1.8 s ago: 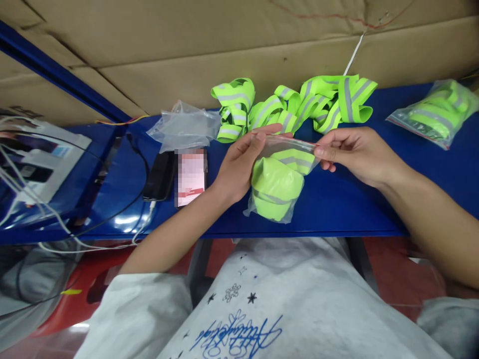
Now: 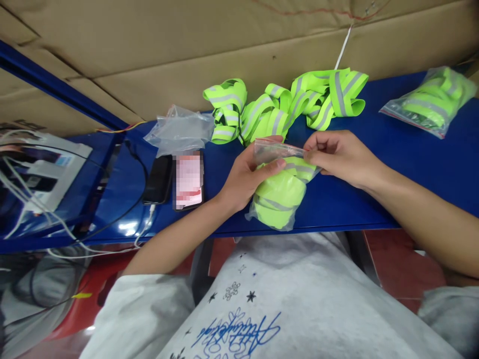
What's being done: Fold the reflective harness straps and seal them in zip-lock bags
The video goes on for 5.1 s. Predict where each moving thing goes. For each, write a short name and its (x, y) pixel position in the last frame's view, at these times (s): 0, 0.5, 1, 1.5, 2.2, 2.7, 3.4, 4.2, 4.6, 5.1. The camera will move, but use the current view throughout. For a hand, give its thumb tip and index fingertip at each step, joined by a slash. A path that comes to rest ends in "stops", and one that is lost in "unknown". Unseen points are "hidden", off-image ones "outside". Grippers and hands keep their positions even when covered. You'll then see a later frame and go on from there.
zip-lock bag with folded neon harness: (281, 185) (283, 192) (283, 192) (285, 195) (288, 202) (289, 201) (285, 212) (281, 187) (433, 9) (386, 78)
left hand: (287, 158)/(282, 142) (283, 157)/(285, 150) (280, 154)/(285, 154) (283, 157)/(282, 163) (285, 162)/(292, 166) (284, 160)/(283, 165) (292, 170)/(287, 171) (271, 141)/(272, 149) (280, 157)/(282, 154) (293, 190)/(299, 190)
right hand: (294, 160)/(306, 161) (292, 165)/(306, 165) (296, 166)/(307, 164) (293, 168)/(302, 165) (290, 173)/(298, 169) (292, 168)/(299, 167) (286, 178)/(291, 177) (299, 159)/(307, 161) (453, 40)/(452, 51) (381, 83)/(470, 27)

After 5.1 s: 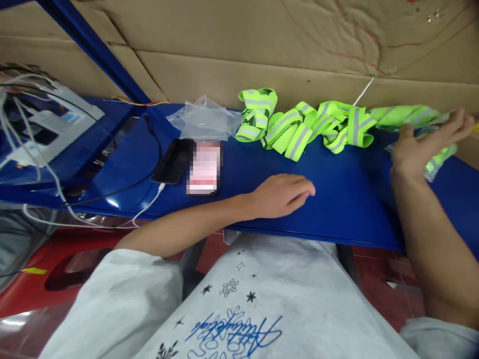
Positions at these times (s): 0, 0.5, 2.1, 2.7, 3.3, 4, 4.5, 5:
neon reflective harness with black buckles: (256, 114) (256, 114) outside (319, 134) (305, 153) (300, 156) (300, 156) (301, 165)
left hand: (308, 196)/(312, 199) (310, 221)/(312, 222) (377, 60)/(387, 44) (356, 84)/(373, 52) (301, 178)/(320, 137) (296, 181)/(298, 153) (291, 179)/(296, 157) (290, 170)/(292, 161)
right hand: (388, 126)/(458, 103) (265, 141)/(252, 121) unknown

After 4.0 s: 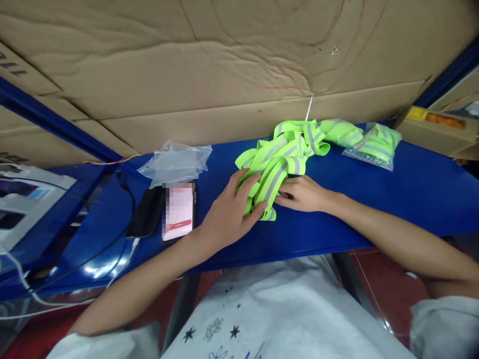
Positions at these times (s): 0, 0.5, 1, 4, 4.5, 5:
neon reflective harness with black buckles: (271, 175) (270, 175) (269, 184) (262, 176) (260, 177) (258, 178)
left hand: (265, 204)/(261, 177) (260, 204)/(258, 182) (255, 196)/(254, 188) (275, 234)/(283, 219) unknown
right hand: (274, 198)/(281, 200) (272, 206)/(273, 200) (272, 234)/(257, 214) unknown

